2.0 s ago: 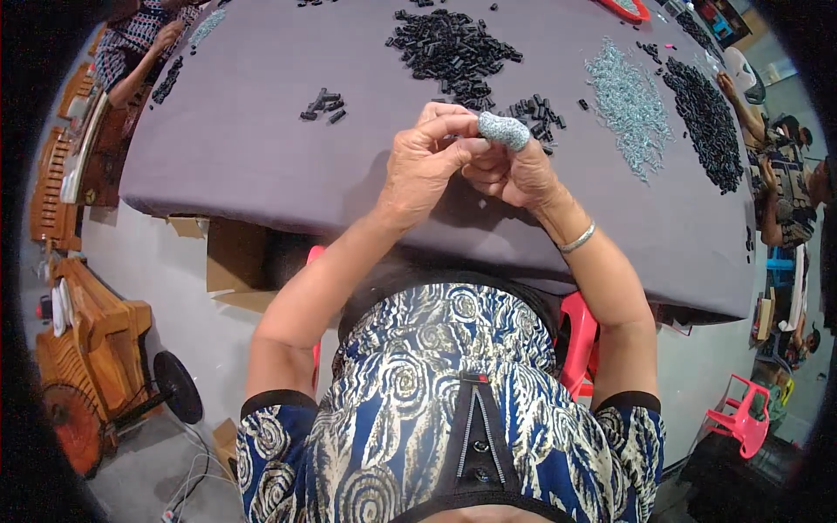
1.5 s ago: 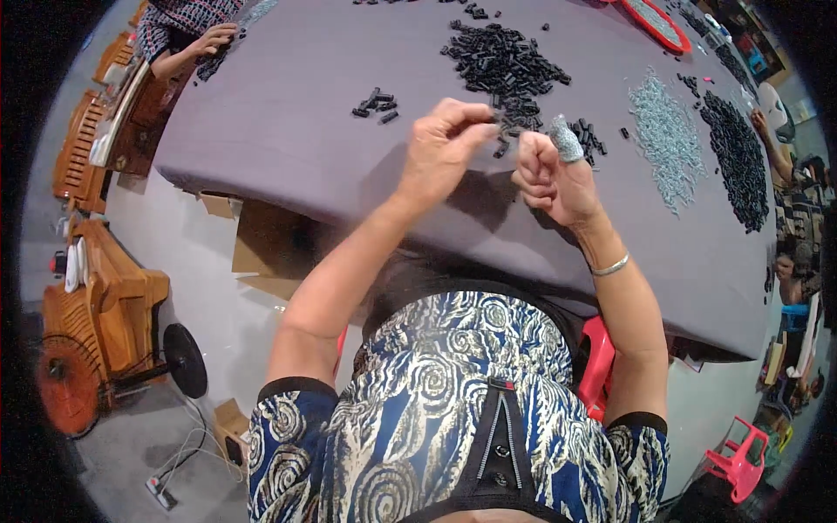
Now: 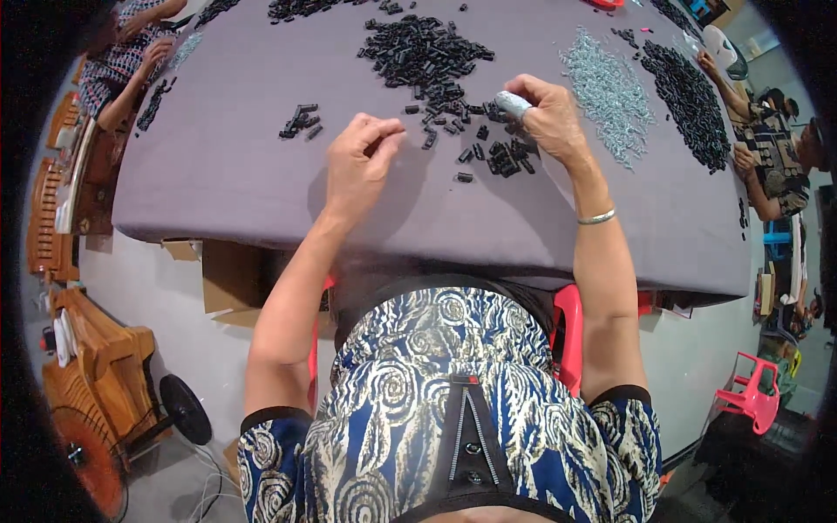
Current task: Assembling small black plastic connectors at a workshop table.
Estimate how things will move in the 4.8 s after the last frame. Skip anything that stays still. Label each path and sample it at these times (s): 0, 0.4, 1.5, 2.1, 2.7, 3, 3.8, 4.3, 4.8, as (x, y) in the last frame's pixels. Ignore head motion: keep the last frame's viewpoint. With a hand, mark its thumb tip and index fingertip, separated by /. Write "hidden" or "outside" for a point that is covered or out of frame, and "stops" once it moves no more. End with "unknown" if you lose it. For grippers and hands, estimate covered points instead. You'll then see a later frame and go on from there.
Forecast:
black plastic connector sleeve: hidden hidden (485, 135) (446, 127) (431, 135) (430, 137) (431, 144) (437, 144) (437, 141)
left hand: (403, 138)/(401, 129) (374, 114)/(387, 147) (397, 122)/(390, 152) (451, 148)/(446, 122) (421, 140)/(424, 132) (424, 144)/(427, 137) (429, 151)/(431, 140) stops
right hand: (505, 101)/(505, 95) (494, 119)/(480, 110) (502, 133)/(488, 123) (449, 139)/(453, 126) (587, 114)/(582, 102) (591, 110)/(587, 101) (573, 119)/(572, 112) (570, 128)/(568, 122) (472, 117)/(473, 115)

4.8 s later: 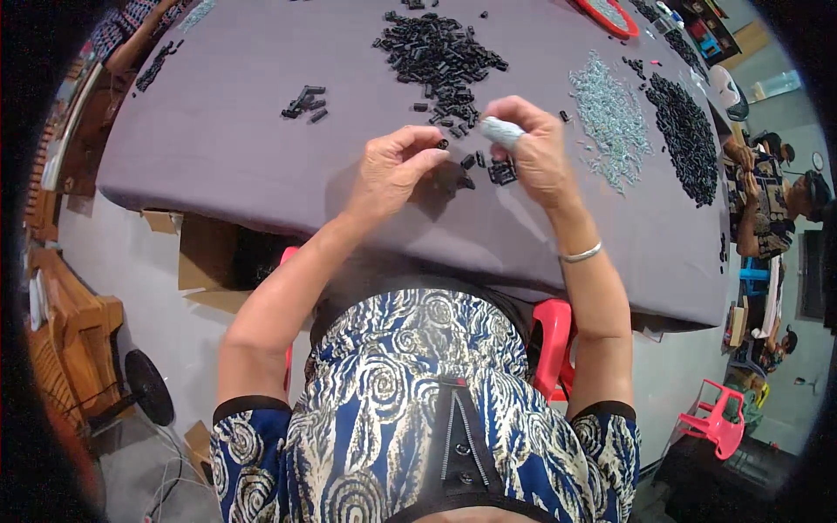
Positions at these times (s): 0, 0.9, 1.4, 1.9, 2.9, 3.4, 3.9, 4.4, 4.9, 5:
black plastic connector sleeve: (443, 143) (436, 137) (412, 117) (422, 123) (444, 143) (436, 146) (449, 138) (461, 150) (361, 101) (336, 102)
small silver metal insert: (480, 123) (442, 137) hidden hidden hidden hidden hidden hidden hidden hidden
black plastic connector cap: hidden hidden hidden (456, 127) (450, 137) (440, 142) (457, 133) (407, 112) (368, 99) (342, 100)
left hand: (441, 152)/(443, 141) (437, 146)/(440, 134) (415, 127)/(414, 114) (422, 131)/(422, 118) (443, 155)/(446, 142) (433, 156)/(439, 143) (448, 151)/(449, 131) (465, 162)/(469, 139) (360, 108)/(360, 95) (335, 107)/(335, 96)
right hand: (483, 124)/(484, 122) (461, 141)/(450, 128) (502, 113)/(501, 105) (479, 131)/(464, 116) (458, 140)/(456, 131) (453, 144)/(450, 134) (480, 114)/(460, 150) (473, 133)/(452, 155) (546, 94)/(541, 113) (555, 92)/(555, 108)

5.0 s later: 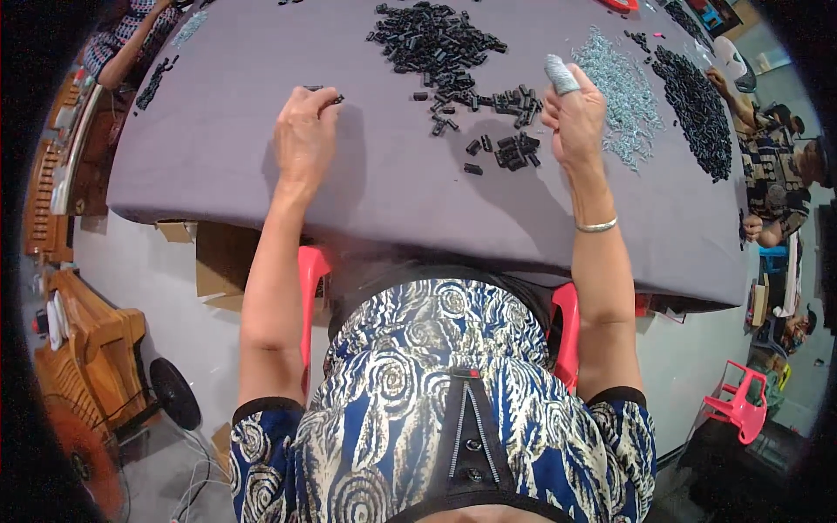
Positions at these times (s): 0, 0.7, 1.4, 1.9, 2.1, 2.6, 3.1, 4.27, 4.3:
black plastic connector sleeve: hidden (486, 137) (467, 130) (455, 147) (451, 143) (445, 136) (455, 131) stops
left hand: (334, 105)/(333, 94) (396, 116)/(401, 104) (444, 135)/(447, 113) (444, 153)/(453, 139) (439, 153)/(452, 134) (435, 145)/(440, 135) (450, 141)/(454, 129) stops
right hand: (555, 69)/(557, 86) (493, 140)/(489, 127) (473, 135)/(469, 125) (460, 149)/(458, 105) (457, 148)/(454, 106) (553, 102)/(553, 96) (564, 124)/(553, 114) (547, 127)/(545, 120) (547, 125)/(546, 119)

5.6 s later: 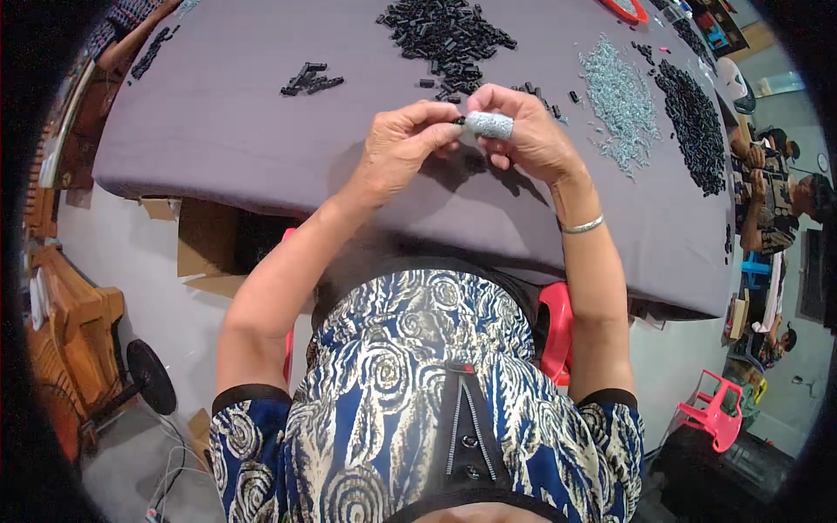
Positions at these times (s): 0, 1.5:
black plastic connector sleeve: (459, 120) (395, 83)
left hand: (454, 128)/(460, 118) (394, 92)/(393, 82)
right hand: (474, 118)/(475, 119) (533, 118)/(531, 117)

